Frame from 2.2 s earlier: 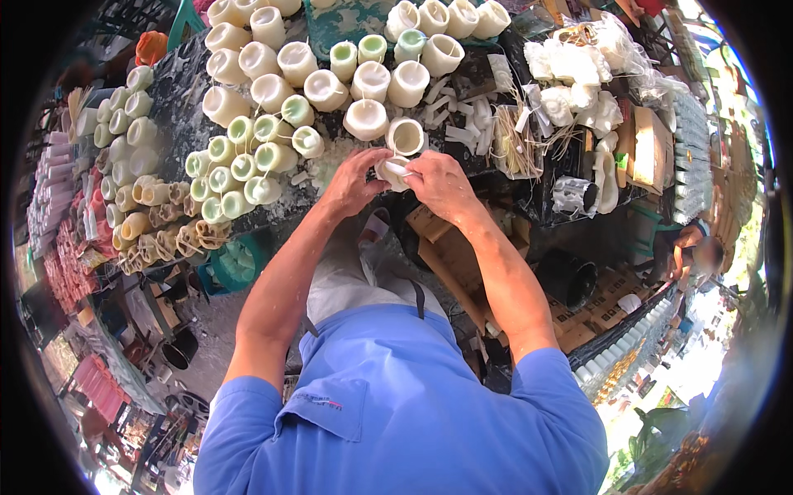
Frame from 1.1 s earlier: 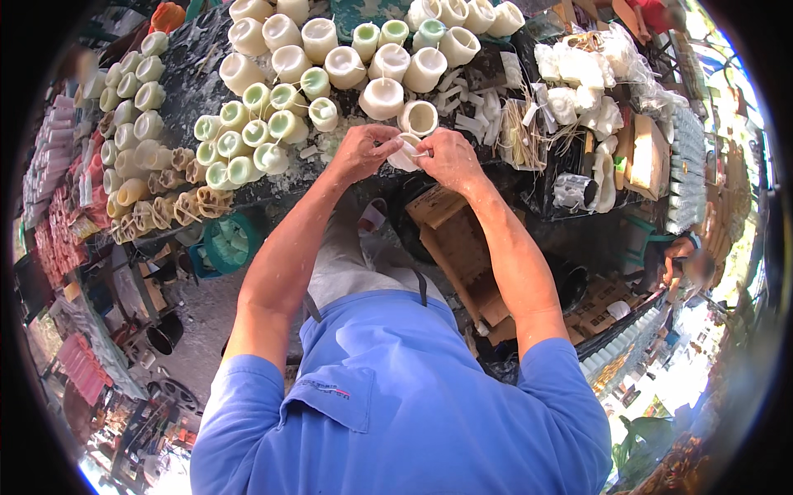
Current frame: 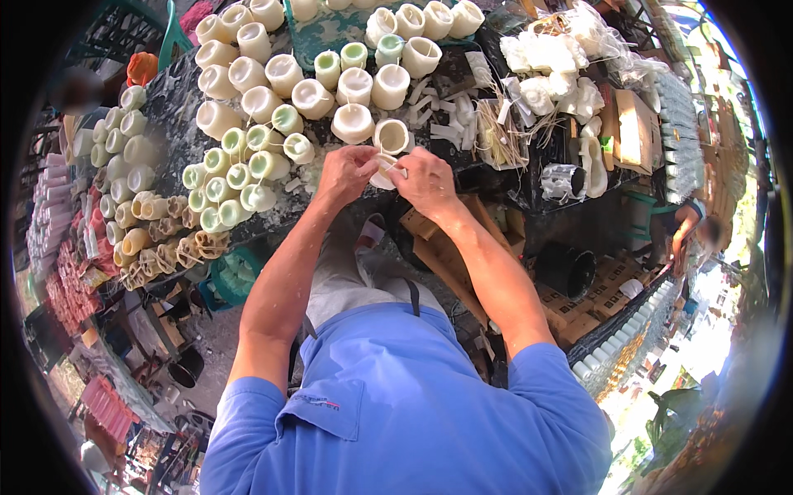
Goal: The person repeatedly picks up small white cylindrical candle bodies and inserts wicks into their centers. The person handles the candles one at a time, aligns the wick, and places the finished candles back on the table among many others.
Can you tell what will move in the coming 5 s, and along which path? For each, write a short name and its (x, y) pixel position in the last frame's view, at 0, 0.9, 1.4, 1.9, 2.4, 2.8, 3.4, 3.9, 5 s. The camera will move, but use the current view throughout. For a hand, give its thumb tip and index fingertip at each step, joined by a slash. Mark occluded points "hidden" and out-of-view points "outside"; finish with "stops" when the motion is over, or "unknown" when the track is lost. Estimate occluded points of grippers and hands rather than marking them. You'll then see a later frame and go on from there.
small white wax strip: hidden hidden hidden (432, 153) (387, 176) (381, 176) (383, 174) (384, 174) hidden
left hand: (375, 164)/(373, 153) (374, 164)/(367, 155) (362, 170)/(356, 162) (357, 171)/(352, 161) (367, 167)/(368, 157) (365, 169)/(368, 159) (371, 184)/(373, 156) (372, 188)/(376, 172) (377, 193)/(395, 178)
right hand: (397, 168)/(404, 169) (388, 195)/(396, 171) (447, 137)/(444, 131) (444, 161)/(445, 160) (393, 186)/(396, 181) (392, 185)/(393, 180) (392, 190)/(397, 191) (394, 183)/(400, 183) (406, 193)/(408, 185)

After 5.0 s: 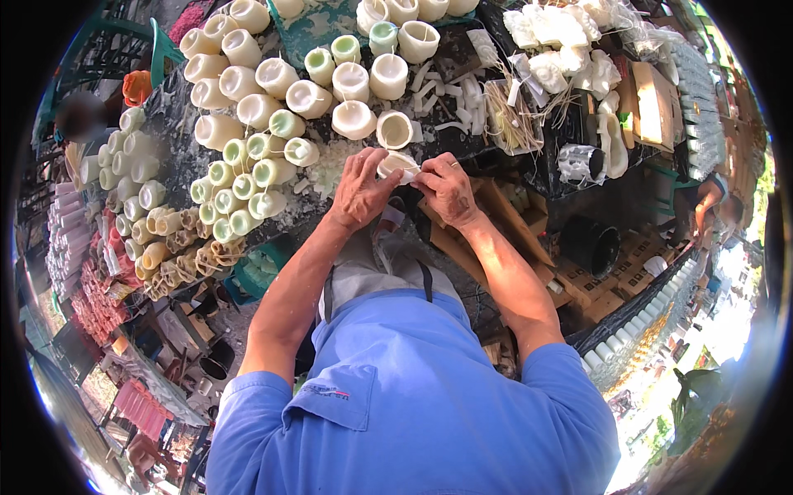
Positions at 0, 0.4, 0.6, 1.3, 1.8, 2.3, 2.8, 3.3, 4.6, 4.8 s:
left hand: (387, 186)/(404, 171) (391, 191)/(409, 174) (385, 188)/(394, 169) (383, 177)/(385, 146) (360, 157)/(366, 137) (383, 174)/(376, 155) (387, 155)/(382, 145) (384, 153)/(381, 148) (367, 158)/(364, 141) (376, 182)/(370, 150)
right hand: (417, 185)/(418, 177) (414, 185)/(414, 176) (412, 184)/(413, 177) (403, 184)/(410, 156) (409, 179)/(409, 145) (402, 175)/(411, 144) (407, 163)/(413, 155) (409, 170)/(416, 155) (402, 186)/(413, 151) (403, 184)/(405, 147)

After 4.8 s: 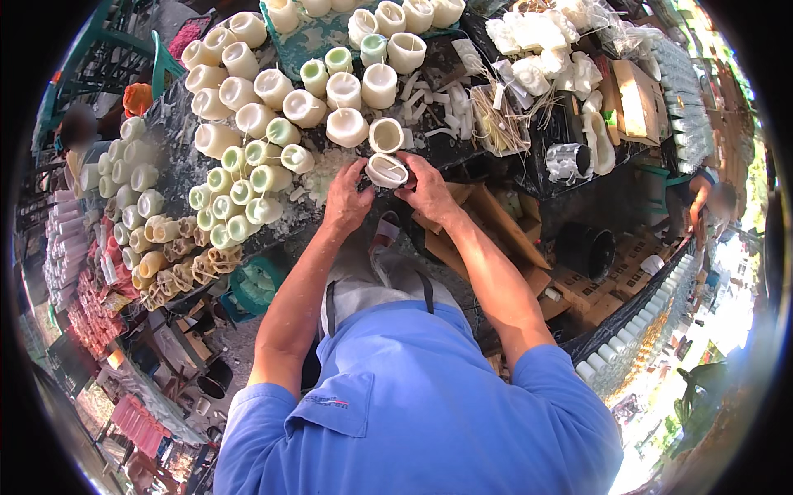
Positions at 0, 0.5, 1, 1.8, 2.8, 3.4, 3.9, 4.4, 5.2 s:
white oval hollow candle: (387, 171) (384, 177) (307, 11) outside (246, 14) (334, 37) (333, 41) (343, 31) (343, 31)
small white wax chunk: hidden hidden hidden hidden hidden (399, 63) (437, 145) hidden hidden
left hand: (370, 190)/(363, 159) (390, 208)/(369, 150) (323, 37)/(299, 2) (271, 15)/outside (265, 41)/(248, 12) (338, 66)/(335, 30) (333, 69)/(340, 34) (310, 58)/(326, 21) (380, 178)/(389, 155)
right hand: (396, 191)/(397, 154) (393, 205)/(399, 168) (383, 44)/(395, 28) (324, 40)/(323, 40) (316, 76)/(320, 77) (390, 70)/(393, 64) (428, 149)/(431, 145) (391, 170)/(402, 140) (446, 115)/(449, 105)

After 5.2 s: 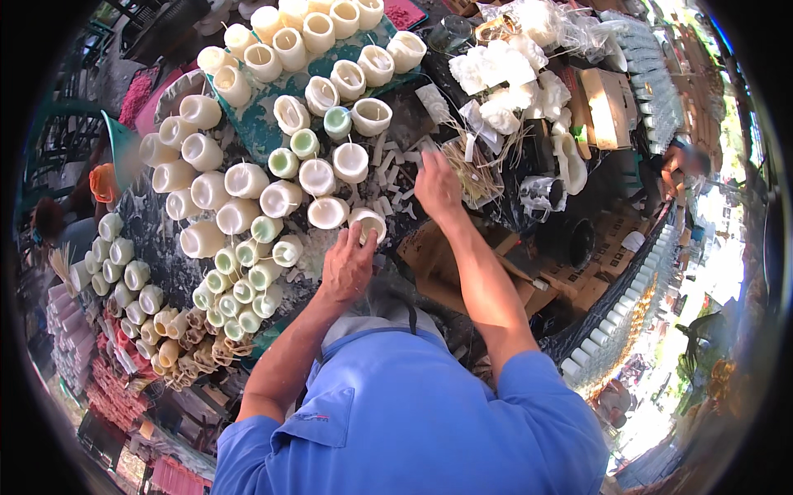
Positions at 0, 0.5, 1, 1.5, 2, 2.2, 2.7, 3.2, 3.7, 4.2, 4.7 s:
open cardboard box: (465, 266) (465, 266) (465, 266) (465, 266) (465, 266) (465, 266) (470, 279) (478, 278) (473, 276) stops
left hand: (367, 252)/(372, 230) (356, 227)/(360, 220) (353, 229)/(353, 223) (340, 220)/(338, 213) (331, 226)/(330, 222) (331, 231)/(332, 226) (408, 290)/(405, 265) (400, 272)/(398, 251) (403, 273)/(405, 250) (406, 277)/(413, 255) (408, 268)/(411, 247)
right hand: (418, 171)/(420, 158) (417, 152)/(425, 141) (377, 231)/(380, 219) (456, 272)/(460, 271) (425, 231)/(447, 240) (427, 228)/(451, 240) (421, 235)/(438, 232) (407, 229)/(418, 220) (398, 241)/(401, 241) (401, 250)/(395, 254) (410, 249)/(402, 249)

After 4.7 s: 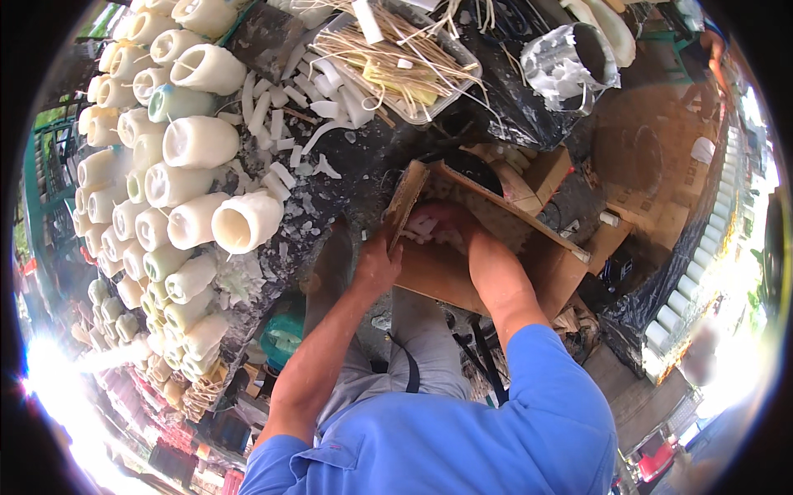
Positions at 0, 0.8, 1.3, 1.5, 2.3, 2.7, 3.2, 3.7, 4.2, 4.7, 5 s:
handful of white wax pieces: (425, 229) (477, 248) (193, 180) (161, 156) stops
short white wax sticks: hidden hidden hidden hidden (276, 214) (283, 186) (293, 152) (260, 192) (260, 235) hidden hidden
left hand: (397, 247)/(394, 216) (463, 273)/(458, 233) (256, 262)/(231, 233) (254, 254)/(249, 241) (236, 228)/(234, 216) (248, 236)/(241, 215) (258, 242)/(249, 222) (250, 238)/(240, 219) (230, 218)/(228, 194) (245, 236)/(234, 211) (245, 237)/(231, 212)
right hand: (414, 213)/(407, 215) (462, 218)/(441, 220) (297, 119)/(308, 116) (307, 129)/(322, 111) (270, 221)/(274, 196) (284, 161)/(276, 138) (291, 149)/(286, 140) (256, 207)/(265, 191) (269, 248)/(264, 226) (263, 216)/(263, 211) (249, 211)/(251, 202)

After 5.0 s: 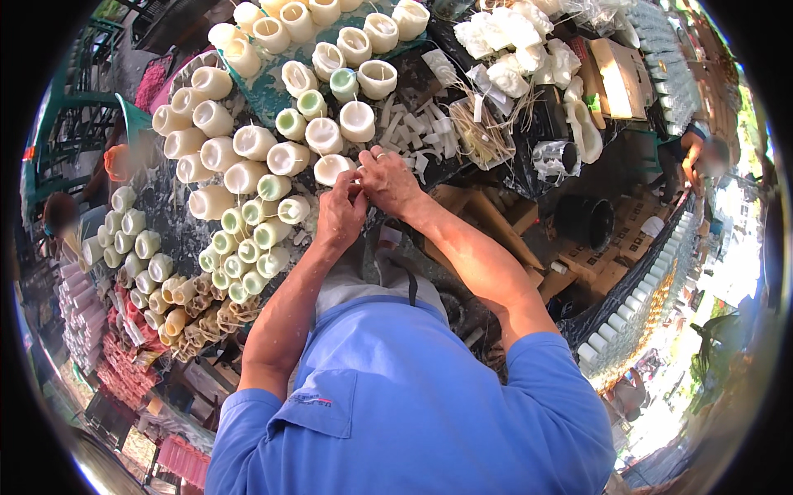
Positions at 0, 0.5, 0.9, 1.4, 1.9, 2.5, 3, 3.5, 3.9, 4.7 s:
white wax stick: hidden hidden hidden (410, 169) (406, 175) (400, 183) (379, 180) hidden hidden hidden
left hand: (361, 194)/(357, 174) (365, 187)/(358, 171) (365, 185)/(360, 169) (364, 198)/(356, 183) (365, 200)/(357, 185) (365, 190)/(357, 176) (365, 174)/(363, 157) (364, 176)/(359, 160) (358, 223)/(355, 213) (382, 199)/(364, 186)
right hand: (364, 179)/(367, 174) (395, 132)/(404, 126) (404, 129)/(412, 125) (403, 172)/(404, 163) (386, 189)/(387, 181) (409, 191)/(408, 180) (382, 198)/(385, 193) (400, 160)/(404, 157) (396, 122)/(405, 123) (386, 182)/(387, 163)

